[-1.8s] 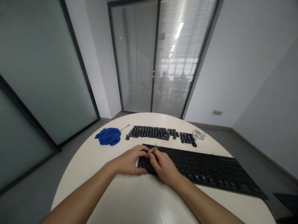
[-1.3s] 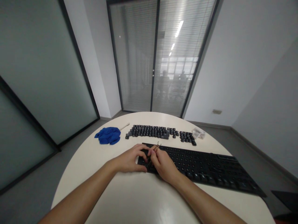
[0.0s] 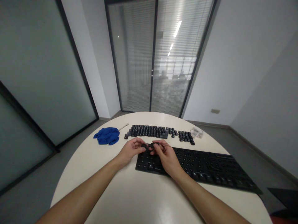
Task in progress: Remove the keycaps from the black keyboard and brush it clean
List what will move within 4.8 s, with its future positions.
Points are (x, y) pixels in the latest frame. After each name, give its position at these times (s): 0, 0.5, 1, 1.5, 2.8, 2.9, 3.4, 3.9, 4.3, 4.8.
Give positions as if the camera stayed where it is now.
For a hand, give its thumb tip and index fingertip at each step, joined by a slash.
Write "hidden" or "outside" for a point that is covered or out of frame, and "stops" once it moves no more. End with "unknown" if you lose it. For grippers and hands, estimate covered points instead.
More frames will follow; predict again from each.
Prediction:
wire keycap puller: (154, 146) (154, 147) (155, 148) (156, 148) (156, 148) (156, 149) (162, 154) (162, 154) (162, 155) (162, 157)
small black keycap: (143, 146) (143, 150) (133, 137) stops
left hand: (147, 149)/(144, 144) (148, 152)/(149, 148) (133, 139)/(134, 135) (132, 140)/(133, 137) (131, 138)/(133, 136) (131, 139)/(134, 137) (140, 143)/(143, 140) (147, 175)/(154, 154) stops
right hand: (154, 143)/(153, 144) (155, 143)/(154, 141) (155, 143)/(154, 143) (155, 143)/(154, 144) (155, 143)/(154, 144) (155, 144)/(155, 146) (158, 148)/(158, 152) (154, 151)/(156, 158) (160, 145)/(160, 154) (157, 150)/(159, 160)

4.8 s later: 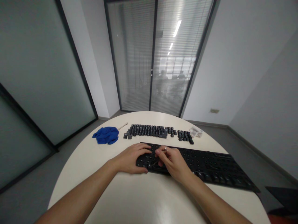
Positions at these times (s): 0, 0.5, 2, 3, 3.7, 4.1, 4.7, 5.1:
wire keycap puller: (160, 156) (158, 159) (153, 153) (159, 154) (161, 149) (160, 148) stops
small black keycap: hidden hidden hidden (152, 164) (151, 157) (148, 153) (149, 153) (147, 151)
left hand: (146, 174)/(154, 153) (147, 174)/(155, 154) (150, 171)/(155, 160) (147, 169)/(150, 164) (150, 159)/(152, 156) (149, 154)/(149, 151) (147, 153)/(151, 149) (147, 151)/(150, 149)
right hand: (156, 149)/(157, 159) (151, 156)/(152, 163) (145, 150)/(149, 158) (157, 143)/(157, 156) (162, 138)/(158, 148) (161, 139)/(158, 147) (159, 140)/(157, 147) (157, 142)/(156, 148)

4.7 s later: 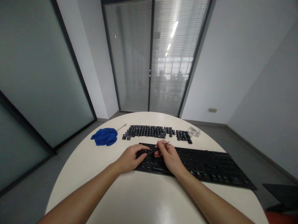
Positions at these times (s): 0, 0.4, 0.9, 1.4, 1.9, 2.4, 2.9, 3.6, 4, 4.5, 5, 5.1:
wire keycap puller: (158, 149) (157, 149) (157, 148) (159, 147) (159, 146) (157, 147) (157, 151) (158, 152) (158, 151) (164, 154) (171, 155) (174, 155)
small black keycap: (147, 153) (146, 151) (147, 150) (148, 150) (149, 152) (138, 139) (133, 140) (135, 139) (133, 139) stops
left hand: (146, 154)/(150, 149) (146, 151)/(148, 150) (146, 151)/(147, 148) (147, 152)/(148, 149) (148, 153)/(151, 150) (138, 142)/(140, 139) (134, 141)/(136, 140) (135, 141)/(137, 141) (134, 140)/(136, 138) (147, 152)/(150, 149) (156, 175)/(158, 163) (157, 177)/(159, 164)
right hand: (158, 141)/(156, 147) (155, 143)/(155, 148) (153, 147)/(152, 147) (153, 145)/(151, 145) (153, 145)/(151, 143) (157, 140)/(150, 145) (158, 142)/(150, 147) (158, 141)/(150, 148) (158, 141)/(156, 148) (158, 147)/(161, 155) (163, 146)/(170, 157) (166, 146)/(173, 157)

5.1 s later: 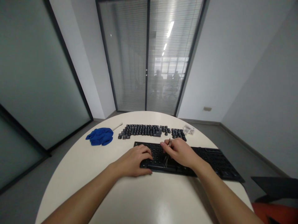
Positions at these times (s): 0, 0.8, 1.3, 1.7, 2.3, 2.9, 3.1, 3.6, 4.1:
wire keycap puller: (168, 152) (163, 153) (160, 148) (157, 153) (158, 144) (165, 152) stops
left hand: (151, 174)/(153, 161) (151, 170)/(153, 164) (151, 156)/(153, 150) (152, 150)/(152, 151) (151, 146)/(150, 149) (153, 172)/(154, 164) stops
right hand: (160, 144)/(167, 154) (160, 146)/(163, 152) (157, 148)/(157, 149) (153, 157)/(156, 153) (160, 141)/(157, 140) (157, 148)/(164, 150) (156, 149)/(165, 151) (156, 146)/(165, 151) (156, 146)/(164, 151)

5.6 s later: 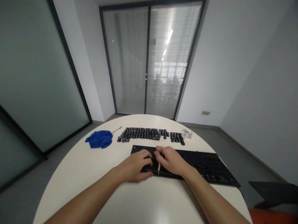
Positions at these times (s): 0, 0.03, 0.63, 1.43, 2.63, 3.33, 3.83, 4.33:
wire keycap puller: (161, 160) (161, 159) (159, 165) (160, 170) (164, 156) (163, 155) (160, 161) (161, 163)
right hand: (155, 153)/(160, 159) (155, 152)/(161, 158) (154, 165)/(157, 170) (154, 169)/(157, 173) (157, 173)/(159, 167) (157, 171)/(158, 166) (158, 171)/(158, 169) (157, 172)/(159, 170)

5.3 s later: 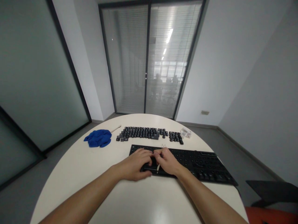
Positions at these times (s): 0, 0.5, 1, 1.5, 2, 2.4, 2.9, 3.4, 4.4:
wire keycap puller: (161, 158) (161, 157) (165, 153) (164, 152) (163, 151) (160, 148) (160, 146) (160, 145) (164, 147)
black spacebar keycap: (158, 172) (158, 172) (157, 167) (156, 164) (155, 160) (156, 158) (156, 157) (157, 155) (154, 156)
left hand: (151, 175)/(151, 168) (152, 174)/(151, 168) (151, 169)/(154, 166) (149, 163)/(153, 161) (148, 155)/(150, 156) (146, 152)/(148, 154) (147, 151)/(148, 158) (145, 149)/(147, 162) (146, 149)/(147, 160)
right hand: (153, 154)/(157, 164) (152, 154)/(159, 162) (157, 149)/(164, 156) (156, 146)/(163, 154) (157, 141)/(162, 152) (157, 141)/(158, 148) (158, 138)/(157, 146) (161, 136)/(160, 146) (162, 135)/(161, 144)

